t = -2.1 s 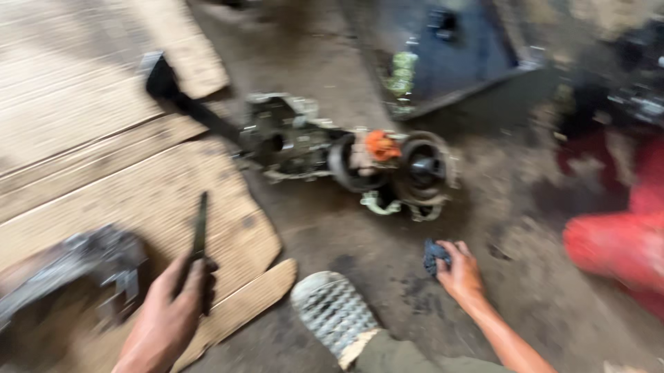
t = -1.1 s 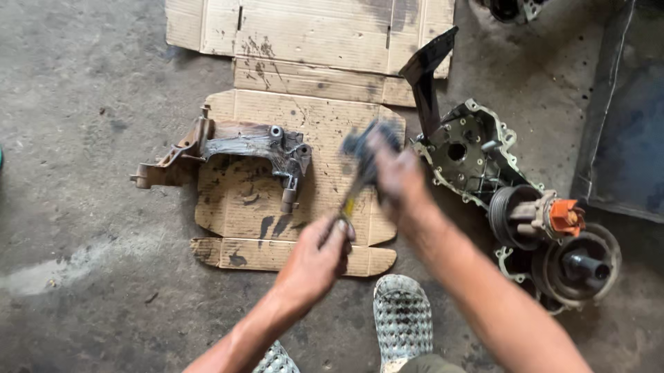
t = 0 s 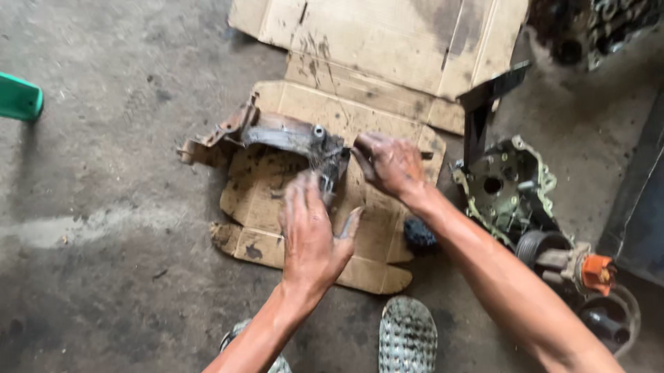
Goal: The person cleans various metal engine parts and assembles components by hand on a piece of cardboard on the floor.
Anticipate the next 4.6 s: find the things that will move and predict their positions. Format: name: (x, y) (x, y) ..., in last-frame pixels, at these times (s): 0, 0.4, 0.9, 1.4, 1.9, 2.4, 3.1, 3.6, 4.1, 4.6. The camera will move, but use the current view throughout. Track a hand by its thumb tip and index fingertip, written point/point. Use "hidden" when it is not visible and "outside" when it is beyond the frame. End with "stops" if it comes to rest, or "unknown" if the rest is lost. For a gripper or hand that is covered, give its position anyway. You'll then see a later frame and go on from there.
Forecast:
U-shaped metal engine bracket: (276, 132) (278, 133) (295, 124) (294, 124) (295, 129) (291, 131) (297, 130) (297, 131) (317, 126) (325, 126)
flat metal scraper blade: (389, 154) (381, 158) (394, 149) (387, 149) (380, 147) (377, 168) (385, 169) (382, 172) (377, 181) (373, 188)
left hand: (351, 207)/(310, 171) (329, 211)/(324, 181) (318, 216)/(324, 192) (321, 216)/(323, 185) (316, 218)/(320, 192) (318, 220)/(321, 191) (319, 224)/(320, 181) (319, 225)/(321, 180) (317, 224)/(326, 189) (314, 221)/(317, 200)
right hand: (354, 145)/(363, 148) (348, 154)/(345, 144) (367, 152)/(365, 148) (357, 160)/(354, 155) (358, 161)/(348, 155) (355, 166)/(358, 163) (362, 162)/(368, 162) (353, 165)/(359, 160) (363, 177)/(357, 165) (347, 192)/(340, 178)

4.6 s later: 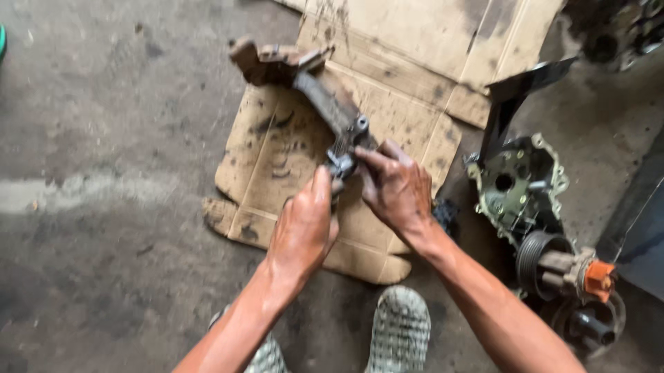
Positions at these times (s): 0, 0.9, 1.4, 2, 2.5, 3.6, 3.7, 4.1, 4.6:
U-shaped metal engine bracket: (325, 100) (318, 86) (320, 99) (320, 99) (321, 100) (323, 111) (324, 97) (320, 97) (323, 105)
flat metal scraper blade: (384, 171) (368, 172) (384, 164) (373, 167) (376, 168) (378, 195) (375, 187) (381, 169) (383, 149)
left hand: (321, 204)/(325, 182) (323, 202)/(325, 176) (318, 205)/(326, 179) (322, 198)/(326, 186) (324, 195)/(325, 185) (323, 213)/(325, 182) (322, 211)/(323, 178) (326, 216)/(324, 179) (304, 203)/(306, 187)
right hand: (356, 174)/(349, 158) (355, 178)/(351, 157) (365, 152)/(363, 140) (358, 160)/(351, 159) (348, 165)/(342, 152) (361, 191)/(356, 168) (362, 193)/(358, 170) (365, 176)/(361, 158) (357, 150)/(347, 143)

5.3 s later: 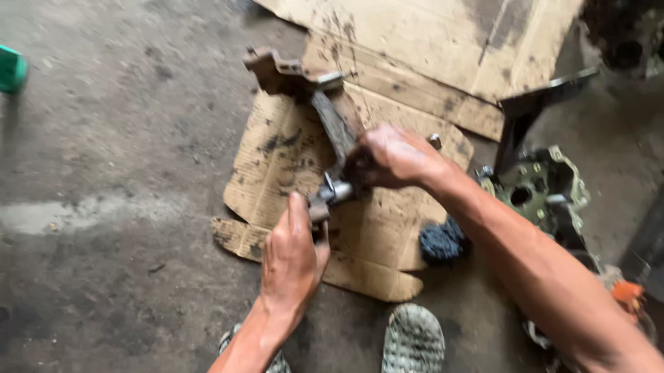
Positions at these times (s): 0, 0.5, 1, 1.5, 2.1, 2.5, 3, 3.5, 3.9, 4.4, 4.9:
U-shaped metal engine bracket: (335, 121) (356, 117) (356, 115) (358, 114) (358, 115) (347, 135) (339, 140) (367, 167) (353, 175) (362, 131) (361, 144)
flat metal scraper blade: (396, 152) (382, 166) (362, 176) (368, 173) (378, 168) (416, 184) (410, 221) (452, 173) (448, 131) (434, 109) (436, 120)
left hand: (315, 234)/(298, 194) (302, 190)/(316, 177) (298, 191)/(295, 171) (302, 190)/(298, 169) (306, 204)/(295, 184) (345, 250)/(331, 220) (264, 132)/(261, 124) (370, 162)/(305, 128) (377, 147)/(307, 43) (372, 141)/(350, 101) (390, 121)/(362, 69)
right hand: (357, 177)/(345, 174) (357, 165)/(349, 162) (345, 172)/(319, 163) (342, 177)/(322, 164) (348, 168)/(333, 158) (405, 168)/(403, 169) (412, 191)/(405, 192) (453, 147)/(446, 143) (424, 123)/(428, 125) (409, 105)/(409, 111) (401, 138)/(401, 136)

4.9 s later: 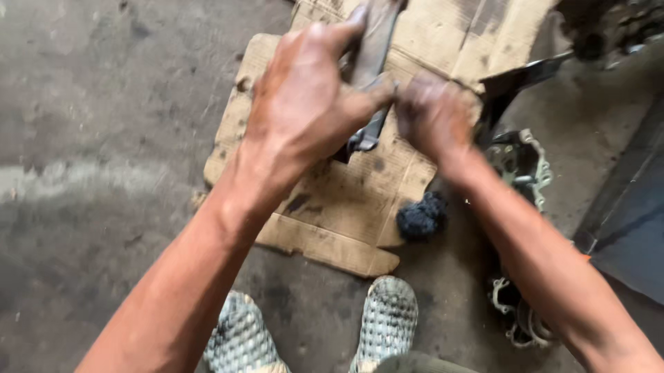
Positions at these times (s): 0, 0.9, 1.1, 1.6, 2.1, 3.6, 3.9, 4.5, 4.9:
U-shaped metal engine bracket: (358, 122) (357, 149) (358, 161) (356, 150) (342, 152) (335, 153) (345, 159) (340, 151) (340, 155)
flat metal scraper blade: (427, 104) (438, 128) (422, 149) (417, 141) (421, 150) (420, 154) (411, 129) (402, 122) (384, 159)
left hand: (401, 88)/(372, 38) (373, 112)/(348, 43) (397, 116)/(370, 24) (392, 116)/(361, 50) (363, 106)/(337, 36) (253, 105)/(265, 119) (263, 124)/(288, 138) (253, 114)/(256, 123) (255, 116)/(263, 127)
right hand: (393, 121)/(393, 120) (406, 110)/(393, 115) (389, 132)/(377, 122) (385, 149)/(378, 142) (398, 141)/(386, 139) (416, 140)/(406, 139) (393, 116)/(401, 132) (376, 110)/(384, 131) (366, 137)/(371, 152)

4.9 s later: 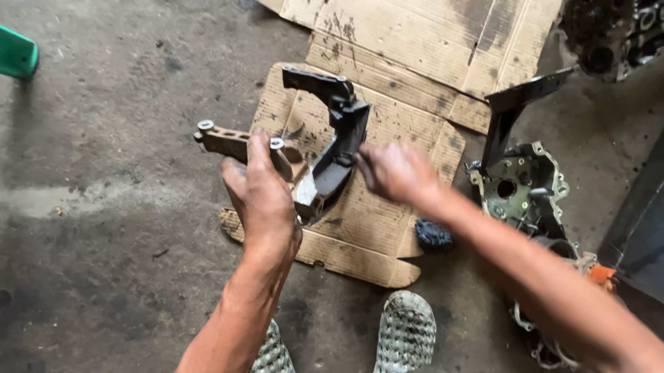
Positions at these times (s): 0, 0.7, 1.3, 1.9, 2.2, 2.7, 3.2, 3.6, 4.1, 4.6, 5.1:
U-shaped metal engine bracket: (338, 162) (337, 159) (340, 166) (348, 162) (337, 144) (344, 136) (341, 130) (342, 135) (339, 146) (334, 163) (327, 163)
flat metal scraper blade: (382, 166) (395, 130) (382, 171) (384, 173) (383, 152) (393, 127) (361, 189) (364, 185) (373, 190) (446, 143) (452, 117)
left hand: (254, 127)/(263, 137) (247, 138)/(253, 145) (254, 151)/(261, 148) (272, 162)/(273, 155) (257, 160)/(270, 155) (263, 161)/(275, 157) (275, 163)/(274, 158) (278, 164)/(272, 155) (265, 163)/(277, 167) (247, 170)/(261, 173) (240, 157)/(253, 160)
right hand: (364, 145)/(370, 159) (370, 131)/(372, 143) (360, 169)/(362, 179) (372, 166)/(372, 183) (377, 134)/(383, 133) (373, 120)/(380, 129) (341, 178)/(347, 175) (350, 170)/(354, 173) (371, 181)/(373, 198) (425, 139)/(437, 145) (435, 128)/(456, 122)

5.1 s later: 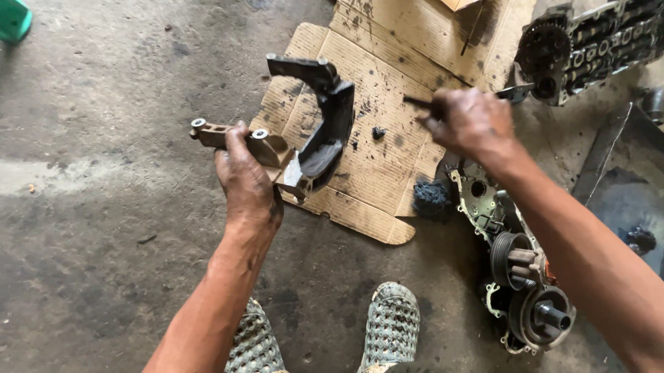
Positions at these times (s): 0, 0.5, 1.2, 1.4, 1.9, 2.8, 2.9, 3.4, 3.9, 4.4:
U-shaped metal engine bracket: (327, 140) (313, 116) (316, 92) (324, 99) (317, 109) (320, 106) (321, 106) (323, 106) (317, 116) (325, 117)
flat metal scraper blade: (441, 108) (392, 126) (345, 144) (353, 143) (342, 175) (342, 174) (340, 187) (351, 142) (351, 109) (344, 167)
left hand: (235, 125)/(246, 131) (224, 145)/(238, 147) (264, 140)/(245, 122) (255, 144)/(241, 136) (249, 142)/(242, 140) (249, 140)/(247, 139) (254, 136)/(246, 132) (251, 139)/(250, 138) (251, 142)/(240, 135) (252, 152)/(246, 147)
right hand: (426, 117)/(443, 114) (388, 124)/(389, 123) (328, 137)/(334, 138) (325, 137)/(330, 139) (330, 155)/(334, 159) (323, 174)/(324, 168) (326, 179)/(326, 175) (346, 129)/(353, 148) (335, 109)/(345, 125) (340, 163)/(340, 158)

